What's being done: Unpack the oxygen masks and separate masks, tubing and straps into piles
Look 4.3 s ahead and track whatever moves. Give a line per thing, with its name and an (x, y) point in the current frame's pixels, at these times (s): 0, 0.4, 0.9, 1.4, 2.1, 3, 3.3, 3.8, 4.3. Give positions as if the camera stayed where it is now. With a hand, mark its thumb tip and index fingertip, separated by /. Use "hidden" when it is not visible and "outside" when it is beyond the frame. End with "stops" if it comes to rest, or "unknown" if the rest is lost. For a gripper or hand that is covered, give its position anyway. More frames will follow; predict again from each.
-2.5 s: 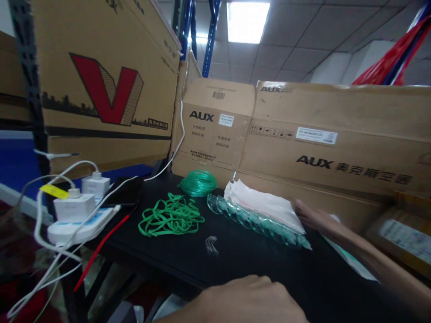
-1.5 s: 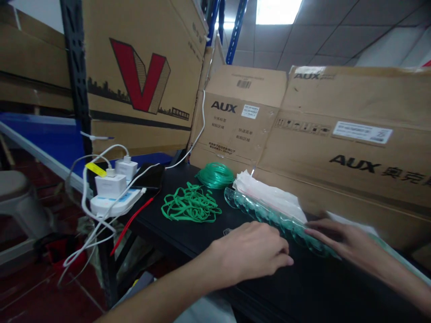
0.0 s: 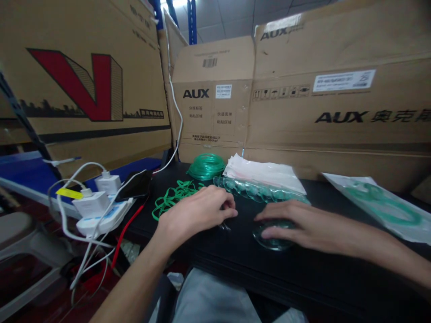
clear green oxygen mask: (273, 233) (271, 229) (273, 228) (274, 227) (271, 218) (273, 220) (272, 222) (272, 200) (281, 197)
metal nose clip: hidden hidden hidden hidden (248, 214) (257, 217) (258, 217) (259, 193) (264, 187)
left hand: (237, 216)/(233, 215) (226, 216)/(228, 219) (238, 209)/(235, 211) (236, 214)/(240, 217) (246, 216)/(247, 219) (261, 222)/(262, 216) (262, 222)/(263, 215) (262, 196)/(252, 191) (268, 186)/(260, 201)
right hand: (264, 235)/(254, 223) (261, 223)/(255, 224) (263, 229)/(253, 221) (269, 245)/(253, 215) (265, 223)/(258, 213) (264, 226)/(253, 214) (265, 223)/(255, 217) (268, 207)/(264, 193) (272, 201)/(273, 188)

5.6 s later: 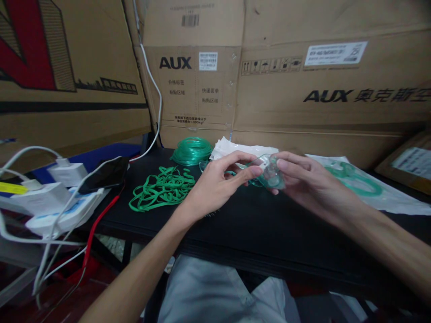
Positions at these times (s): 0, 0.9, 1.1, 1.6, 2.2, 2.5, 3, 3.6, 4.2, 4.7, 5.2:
clear green oxygen mask: (269, 173) (269, 178) (269, 176) (268, 178) (272, 178) (272, 180) (273, 181) (274, 183) (274, 184) (277, 186) (275, 189)
metal nose clip: (263, 163) (262, 170) (262, 169) (263, 171) (263, 171) (265, 173) (267, 178) (272, 182) (276, 182) (281, 189) (279, 193)
left hand: (267, 171)/(262, 167) (268, 170)/(258, 174) (267, 174)/(263, 167) (264, 179)/(261, 162) (270, 178)/(260, 173) (267, 178)/(260, 177) (267, 180)/(263, 181) (268, 182)/(266, 186) (271, 189)/(272, 184) (265, 187)/(269, 190) (254, 183)/(268, 190)
right hand: (272, 165)/(268, 166) (262, 178)/(263, 169) (265, 171)/(265, 165) (265, 169)/(260, 168) (266, 176)/(269, 169) (266, 179)/(266, 173) (267, 183)/(269, 181) (273, 187)/(276, 184) (283, 185)/(283, 183) (272, 200)/(278, 194) (272, 197)/(276, 199)

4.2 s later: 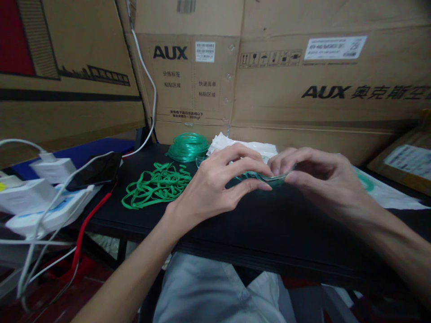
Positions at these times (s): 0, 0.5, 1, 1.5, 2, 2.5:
clear green oxygen mask: (273, 179) (276, 182) (273, 185) (268, 176) (254, 179) (256, 198)
metal nose clip: (275, 178) (280, 185) (278, 189) (271, 173) (253, 178) (245, 197)
left hand: (270, 185)/(270, 179) (263, 182)/(268, 186) (253, 179)/(267, 186) (256, 175)/(260, 176) (238, 174)/(233, 175) (170, 176)/(177, 173)
right hand: (282, 180)/(282, 178) (270, 196)/(277, 189) (271, 193)/(275, 195) (264, 184)/(268, 174) (248, 189)/(242, 173) (243, 209)/(235, 189)

